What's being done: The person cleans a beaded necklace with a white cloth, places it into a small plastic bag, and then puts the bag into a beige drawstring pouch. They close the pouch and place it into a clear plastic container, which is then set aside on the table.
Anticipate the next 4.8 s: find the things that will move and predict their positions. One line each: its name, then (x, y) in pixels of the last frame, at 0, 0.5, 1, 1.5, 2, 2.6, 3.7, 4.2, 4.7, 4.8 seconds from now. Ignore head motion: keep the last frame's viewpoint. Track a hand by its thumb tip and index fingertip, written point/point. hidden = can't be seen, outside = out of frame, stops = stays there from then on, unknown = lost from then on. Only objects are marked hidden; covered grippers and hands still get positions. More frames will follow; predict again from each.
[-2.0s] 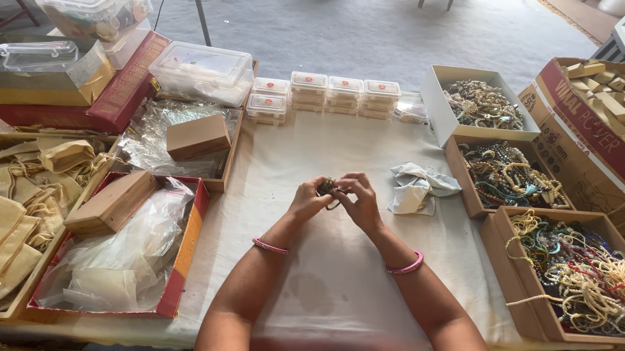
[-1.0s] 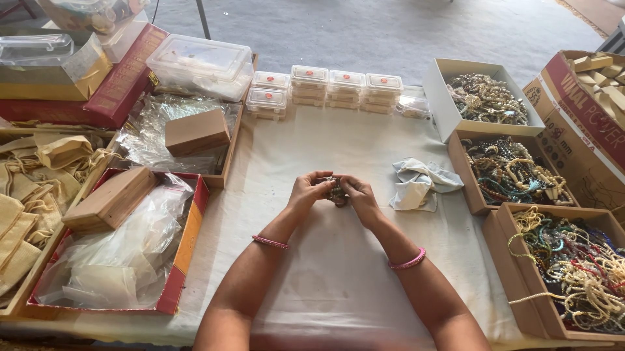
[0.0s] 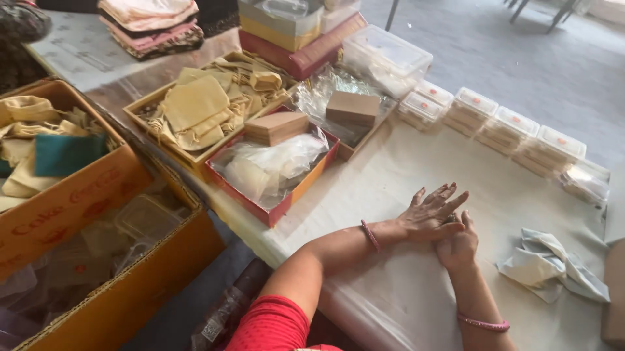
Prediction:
dark beaded necklace: (453, 220) (446, 226) (442, 224) (449, 225) (467, 229) (470, 234) (469, 232) (454, 233) (457, 231) (469, 231)
small clear plastic bag: hidden hidden hidden (422, 144) (429, 200) (428, 194) (446, 195) (442, 193) (437, 191) (434, 190)
left hand: (460, 229)/(463, 194) (337, 73)/(340, 70) (314, 89)/(310, 86) (420, 122)/(431, 117) (422, 199)/(429, 191) (442, 225)/(449, 219) (445, 209)/(444, 199) (439, 214)/(442, 208) (445, 211)/(452, 204) (448, 212)/(458, 205)
right hand: (465, 210)/(439, 198) (468, 216)/(448, 209) (464, 214)/(444, 207) (462, 217)/(457, 207) (481, 224)/(486, 218) (482, 226)/(489, 220) (479, 224)/(482, 217) (463, 222)/(459, 213) (467, 218)/(458, 211) (478, 219)/(470, 212)

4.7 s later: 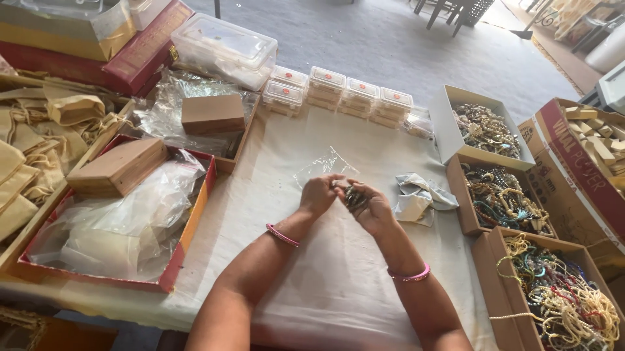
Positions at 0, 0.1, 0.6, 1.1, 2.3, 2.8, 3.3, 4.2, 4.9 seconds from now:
dark beaded necklace: (354, 198) (363, 193) (346, 180) (336, 181) (342, 199) (329, 183) (328, 189) (336, 191) (333, 192)
small clear plastic bag: (327, 170) (325, 169) (325, 172) (337, 180) (343, 188) (336, 162) (347, 173) (355, 183) (350, 186)
left hand: (340, 184)/(343, 176) (343, 185)/(349, 176) (335, 177)/(340, 171) (329, 160)/(333, 158) (342, 182)/(340, 171) (338, 184)/(344, 174) (335, 184)/(340, 177) stops
right hand: (358, 184)/(349, 180) (366, 181)/(358, 177) (353, 158)/(339, 167) (341, 163)/(341, 165) (353, 173)/(354, 170) (364, 152)/(370, 130) (397, 173)/(372, 171) (383, 182)/(384, 173) (371, 188)/(368, 182)

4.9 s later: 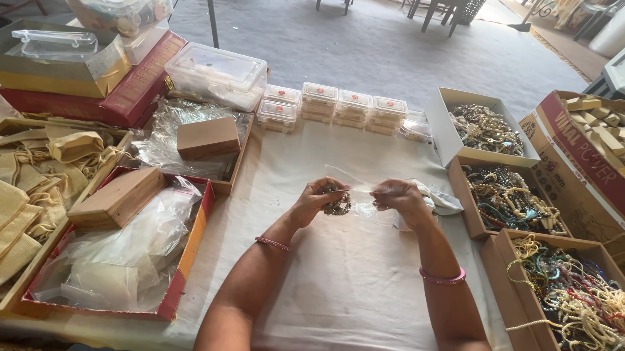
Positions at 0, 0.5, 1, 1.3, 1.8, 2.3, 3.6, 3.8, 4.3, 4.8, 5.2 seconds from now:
dark beaded necklace: (336, 201) (338, 196) (338, 191) (353, 193) (350, 207) (346, 207) (327, 216) (332, 216) (330, 221) stops
small clear plastic bag: (353, 193) (358, 189) (353, 171) (367, 177) (350, 206) (343, 204) (329, 216) (333, 216) (331, 220) (330, 220) (333, 224)
beige drawstring pouch: (74, 145) (74, 145) (74, 145) (74, 145) (74, 145) (74, 145) (74, 145) (74, 145) (74, 145) (220, 115) (318, 165)
left hand: (341, 192)/(344, 188) (332, 180)/(342, 179) (330, 184)/(335, 184) (353, 200)/(355, 197) (346, 207)/(349, 194) (336, 192)/(339, 190) outside outside (97, 159)/(96, 144) (205, 83)/(203, 82) (305, 155)/(302, 145)
right hand: (375, 194)/(372, 188) (393, 178)/(386, 179) (365, 192)/(348, 185) (365, 190)/(365, 188) (356, 200)/(352, 193) (337, 224)/(344, 199) (337, 204)/(336, 196) (342, 205)/(340, 196) (342, 211)/(339, 202) stops

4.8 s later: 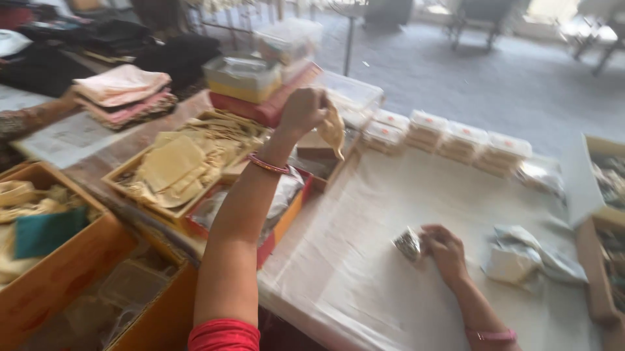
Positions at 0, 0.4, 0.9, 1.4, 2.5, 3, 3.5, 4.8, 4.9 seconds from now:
dark beaded necklace: (408, 244) (410, 247) (391, 262) (412, 254) (409, 240) (407, 248) (411, 249) (397, 244) (396, 244)
small clear plastic bag: (409, 244) (412, 248) (392, 259) (424, 248) (409, 240) (411, 244) (414, 247) (397, 244) (396, 244)
beige drawstring pouch: (332, 129) (406, 185) (401, 211) (393, 204) (393, 204) (393, 204) (393, 204) (390, 238) (387, 237)
left hand: (327, 104)/(326, 103) (396, 175)/(396, 166) (396, 223)/(397, 211) (418, 259)/(419, 246) (409, 247)/(403, 228) (404, 252)/(410, 243) (411, 256)/(416, 245) (390, 208)/(394, 208) (393, 207)/(393, 215)
right hand: (425, 236)/(423, 229) (427, 238)/(423, 232) (393, 252)/(411, 233) (444, 230)/(446, 227) (417, 241)/(415, 231) (424, 234)/(424, 225) (436, 229)/(438, 225) (397, 257)/(402, 257) (394, 259)/(398, 258)

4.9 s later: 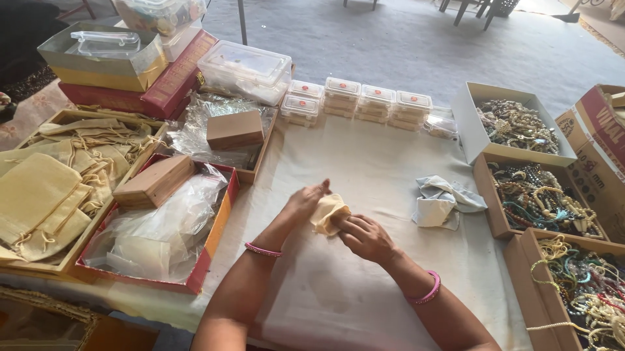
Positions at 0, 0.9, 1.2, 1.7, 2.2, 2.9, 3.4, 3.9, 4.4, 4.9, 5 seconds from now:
dark beaded necklace: (339, 220) (354, 212) (346, 219) (354, 211) (360, 207) (352, 216) (351, 217) (369, 206) (351, 201) (343, 205) (342, 207)
small clear plastic bag: (339, 220) (354, 212) (346, 219) (354, 211) (360, 206) (352, 216) (351, 217) (369, 206) (351, 201) (343, 205) (342, 207)
beige drawstring pouch: (328, 214) (309, 191) (312, 192) (313, 193) (316, 195) (316, 190) (318, 188) (341, 171) (347, 169) (343, 182) (340, 183)
left hand: (328, 181)/(329, 189) (331, 218)/(334, 202) (329, 215)/(330, 206) (329, 228)/(325, 217) (328, 218)/(331, 213) (345, 199)/(344, 195) (341, 204)/(342, 196) (354, 208)/(362, 202) (344, 190)/(340, 191) (338, 204)/(332, 181) (340, 203)/(329, 177)
right hand: (340, 235)/(344, 234) (361, 206)/(357, 191) (338, 226)/(342, 200) (345, 215)/(352, 195) (354, 207)/(363, 189) (349, 213)/(351, 202) (345, 224)/(349, 208) (355, 208)/(363, 194) (350, 216)/(367, 189) (356, 209)/(350, 199) (352, 205)/(348, 196)

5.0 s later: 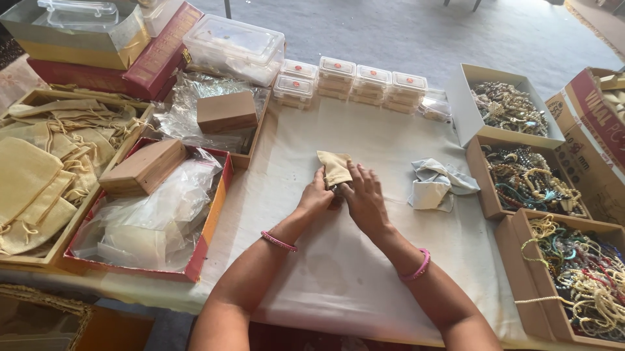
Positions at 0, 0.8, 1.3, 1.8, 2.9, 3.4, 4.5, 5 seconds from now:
beige drawstring pouch: (335, 169) (334, 160) (335, 160) (394, 112) (370, 166) (351, 198) (341, 191) (328, 164)
white cloth: (438, 184) (438, 184) (438, 184) (438, 184) (438, 184) (438, 184) (384, 170) (454, 186)
left hand: (335, 189)/(322, 163) (333, 182)/(330, 173) (330, 187)/(329, 180) (336, 180)/(323, 157) (353, 187)/(345, 163) (341, 207)/(342, 201) (334, 185)/(338, 187) (328, 180)/(326, 173)
right hand: (348, 191)/(344, 183) (336, 179)/(339, 167) (333, 195)/(336, 160) (414, 103)/(416, 112) (380, 165)/(381, 157) (381, 181)/(397, 153) (376, 186)/(379, 168) (409, 183)/(428, 158)

